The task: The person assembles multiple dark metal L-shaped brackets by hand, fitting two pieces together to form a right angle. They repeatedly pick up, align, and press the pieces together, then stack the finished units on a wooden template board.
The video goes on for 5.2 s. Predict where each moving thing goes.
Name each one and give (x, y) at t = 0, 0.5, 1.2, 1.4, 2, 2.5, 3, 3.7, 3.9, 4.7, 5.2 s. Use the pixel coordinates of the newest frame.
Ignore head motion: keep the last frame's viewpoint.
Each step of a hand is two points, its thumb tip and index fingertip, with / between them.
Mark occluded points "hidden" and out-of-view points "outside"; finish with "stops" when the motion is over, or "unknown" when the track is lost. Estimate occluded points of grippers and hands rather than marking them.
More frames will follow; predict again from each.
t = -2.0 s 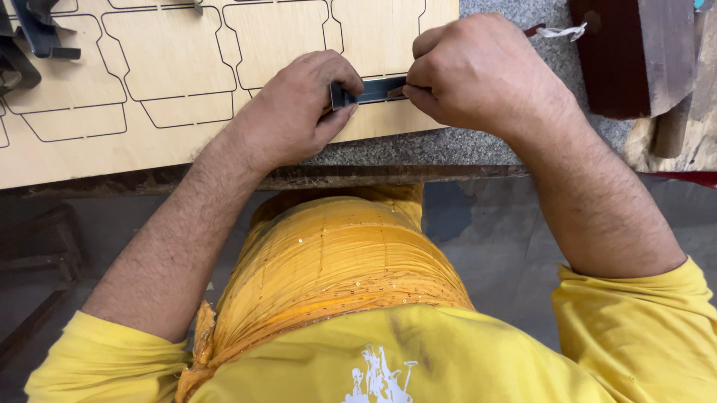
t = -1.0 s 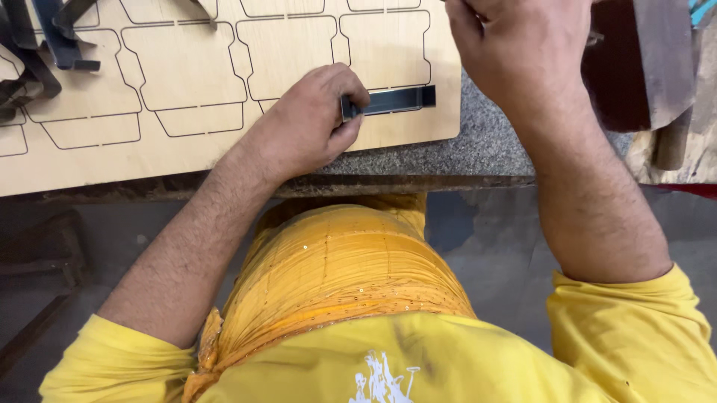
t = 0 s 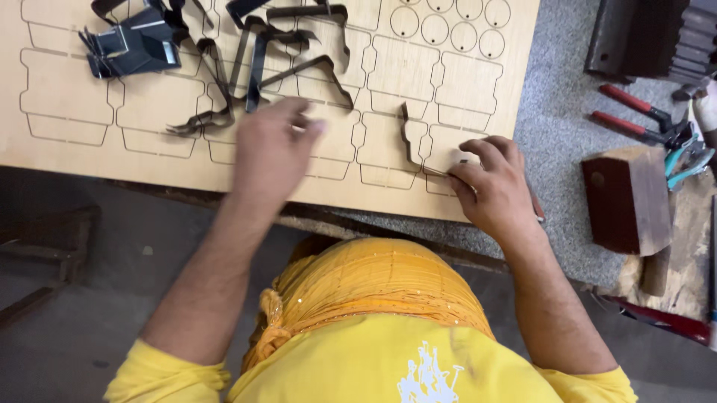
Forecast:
single bent steel strip: (421, 167) (409, 134) stops
bunch of dark bent steel strips: (314, 16) (314, 16) outside outside outside outside (320, 6) (375, 26) (358, 37) (311, 62) (316, 18)
bunch of blue-black bent steel strips: (134, 47) (134, 47) (134, 47) (134, 47) (134, 47) (134, 47) (134, 47) (134, 47) (134, 47) (134, 47) (179, 31)
bent steel strip with hooked end: (314, 65) (338, 98) (336, 101) (336, 101) (336, 101) (336, 101) (336, 101) (336, 101) (336, 101) hidden hidden
pair of bent steel strips: (218, 110) (218, 110) (218, 110) (218, 110) (218, 110) (218, 110) (218, 110) (287, 145) (315, 146) hidden hidden
left hand: (326, 125)/(311, 105) (304, 96)/(299, 92) (264, 69)/(231, 39) (275, 65)/(243, 49) (304, 29)/(305, 33) (334, 25)/(321, 8) (149, 43)/(140, 40) (290, 176)/(292, 169) (337, 180)/(334, 158) (134, 72)/(102, 43) (207, 73)/(168, 19)
right hand: (451, 182)/(452, 169) (368, 78)/(378, 53) (360, 15)/(380, 3) (345, 22)/outside (416, 4)/outside outside (336, 37)/outside (392, 54)/(411, 11) (370, 69)/(391, 27) (339, 107)/(353, 27) (246, 72)/outside

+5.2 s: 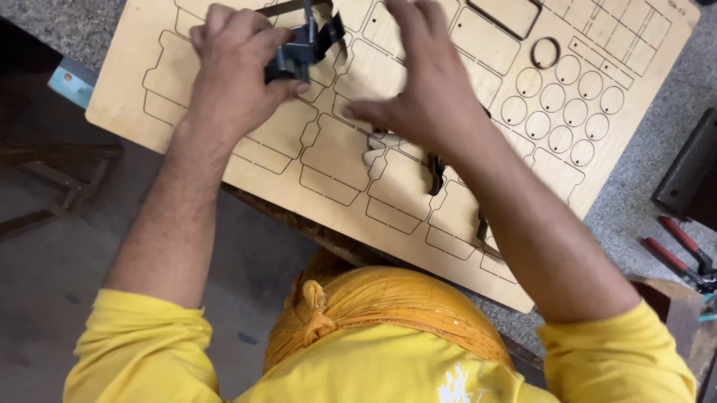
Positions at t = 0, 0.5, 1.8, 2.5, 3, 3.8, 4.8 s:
bunch of blue-black bent steel strips: (294, 54) (289, 79) (333, 150) (326, 155) (350, 146) (336, 116) (335, 92)
bent steel strip with hooked end: hidden hidden (354, 109) (377, 116) (428, 185) hidden (408, 192)
left hand: (303, 96)/(288, 41) (288, 115)/(247, 43) (323, 183)/(310, 125) (318, 184)/(301, 126) (318, 148)/(326, 140) (313, 116)/(312, 107) (323, 98)/(310, 85)
right hand: (352, 115)/outside (314, 95)/(329, 61) (367, 144)/(379, 116) (417, 131)/(423, 119) (439, 200)/(451, 189) (360, 161)/(368, 119) (385, 128)/(391, 108)

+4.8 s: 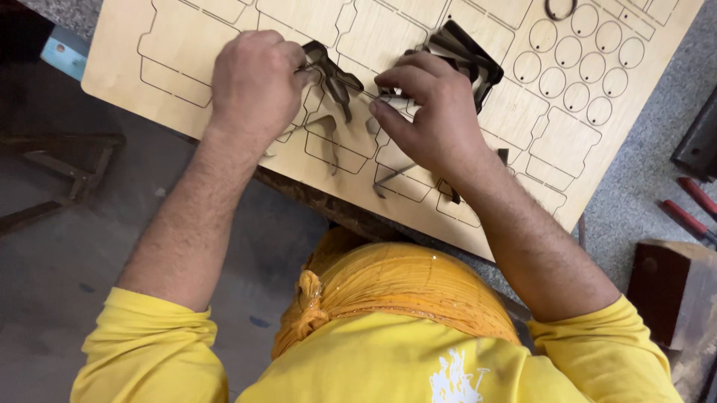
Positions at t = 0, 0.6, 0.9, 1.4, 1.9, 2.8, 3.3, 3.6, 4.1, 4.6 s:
bunch of blue-black bent steel strips: (323, 67) (329, 56) (330, 48) (331, 41) (321, 48) (318, 107) (328, 113) (329, 128) (356, 116) (327, 152)
bent steel strip with hooked end: (403, 171) (403, 171) (403, 171) (403, 171) (403, 171) (429, 167) (430, 165) (430, 163) (432, 163) (440, 151)
left hand: (312, 75)/(297, 62) (304, 70)/(293, 52) (306, 72)/(297, 64) (317, 68)/(295, 55) (311, 88)/(298, 20) (279, 136)/(277, 114) (296, 117)/(299, 89) (298, 132)/(303, 116) (342, 120)/(341, 74) (317, 144)/(310, 137)
right hand: (377, 104)/(383, 81) (334, 153)/(348, 153) (353, 122)/(364, 133) (365, 112)/(376, 120) (349, 67)/(369, 74) (443, 178)/(452, 171) (444, 179)/(453, 173) (442, 180)/(453, 171) (442, 180)/(453, 171) (448, 167)/(459, 168)

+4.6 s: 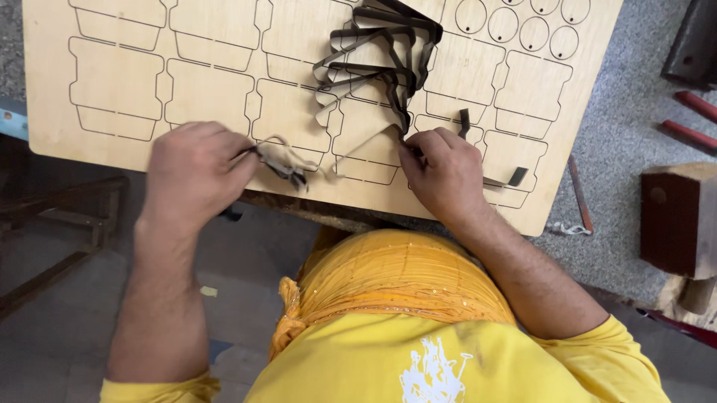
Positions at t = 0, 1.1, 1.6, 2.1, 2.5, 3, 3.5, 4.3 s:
bunch of dark bent steel strips: (387, 54) (377, 33) (355, 29) (344, 26) (346, 30) (351, 25) (380, 16) (438, 26)
bunch of blue-black bent steel strips: (269, 157) (361, 122) (348, 126) (344, 140) (338, 132) (342, 136) (344, 154) (298, 126)
left hand: (255, 151)/(247, 145) (336, 122)/(325, 71) (332, 124)/(323, 62) (319, 140)/(317, 74) (309, 138)/(312, 76) (303, 126)/(328, 86) (326, 139)/(373, 110) (313, 121)/(308, 86)
right hand: (401, 147)/(412, 145) (377, 38)/outside (362, 41)/(388, 8) (336, 72)/outside (346, 57)/outside (369, 58)/outside (396, 50)/outside (445, 65)/(475, 31)

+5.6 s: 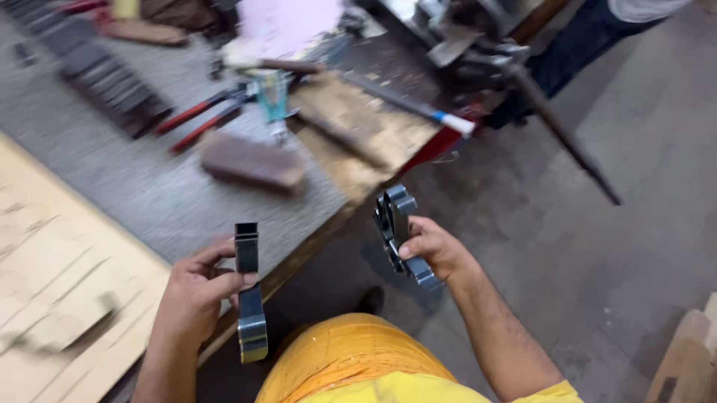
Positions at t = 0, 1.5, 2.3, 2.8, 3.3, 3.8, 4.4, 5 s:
bunch of dark bent steel strips: (401, 233) (687, 200) (683, 120) (629, 42) outside outside outside outside
bunch of blue-black bent steel strips: (249, 291) (559, 207) (586, 75) outside outside outside outside outside
left hand: (247, 283)/(250, 256) (574, 191)/(570, 177) (597, 58)/(590, 54) outside outside outside outside outside
right hand: (406, 254)/(387, 237) (679, 214)/(649, 212) (670, 134)/(656, 129) (623, 62)/(608, 62) outside/(573, 8) outside outside (577, 14)/(582, 5)

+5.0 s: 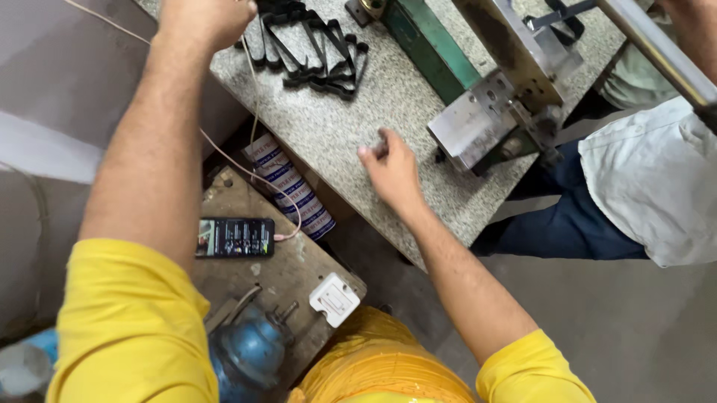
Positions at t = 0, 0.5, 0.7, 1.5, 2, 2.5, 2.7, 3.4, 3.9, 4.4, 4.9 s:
single bent steel strip: hidden hidden hidden hidden hidden outside outside (67, 398) (187, 262) (159, 294) hidden
left hand: (254, 8)/(234, 9) (200, 332)/(188, 279) outside outside outside outside outside outside outside outside outside
right hand: (363, 150)/(382, 130) (394, 316)/(398, 300) (396, 346)/(398, 329) outside outside outside outside outside (222, 264)/(203, 257) (204, 311)/(178, 286) outside

